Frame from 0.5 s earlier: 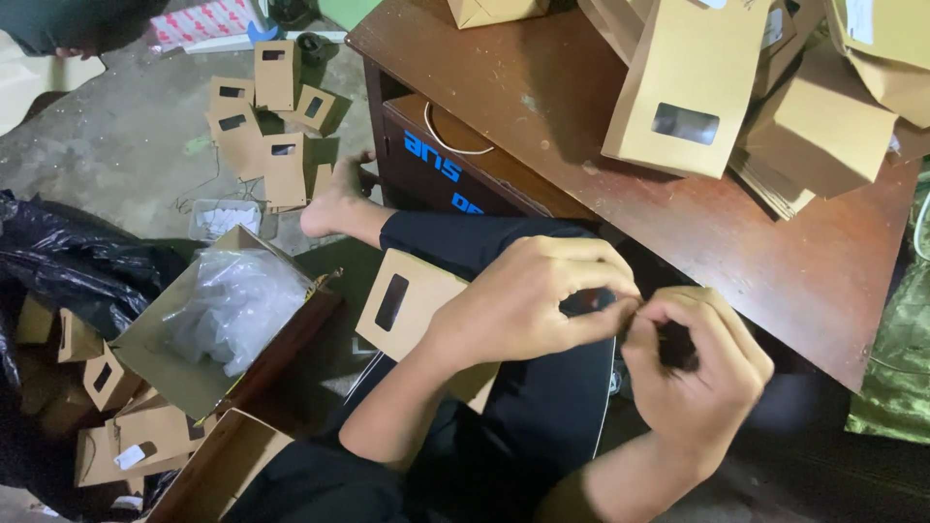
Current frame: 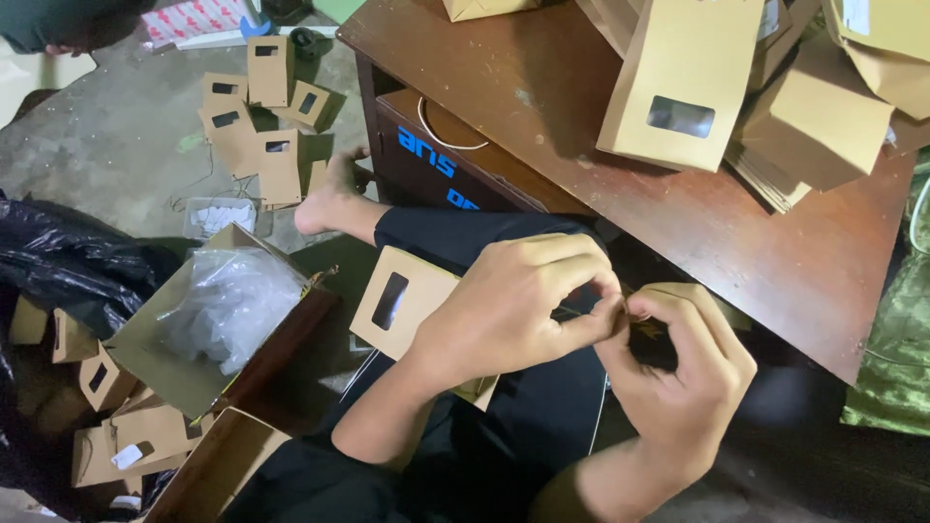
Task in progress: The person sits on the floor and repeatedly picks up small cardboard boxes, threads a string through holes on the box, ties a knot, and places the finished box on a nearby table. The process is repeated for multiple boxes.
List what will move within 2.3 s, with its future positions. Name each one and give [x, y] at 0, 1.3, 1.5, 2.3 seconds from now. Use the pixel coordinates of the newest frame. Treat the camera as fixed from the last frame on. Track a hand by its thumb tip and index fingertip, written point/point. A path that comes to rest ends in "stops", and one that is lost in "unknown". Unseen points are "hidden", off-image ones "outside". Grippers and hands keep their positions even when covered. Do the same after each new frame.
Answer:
brown cardboard window box with white tag: [429, 320] [478, 334] [481, 333] [519, 285]
jute twine string: [625, 307] [572, 267] [537, 261] [605, 128]
left hand: [606, 311]/[596, 300] [581, 257]/[582, 246] [518, 198]/[522, 202] [533, 251]/[543, 213]
right hand: [614, 314]/[635, 305] [559, 320]/[557, 322] [558, 332]/[554, 327] [604, 282]/[621, 256]

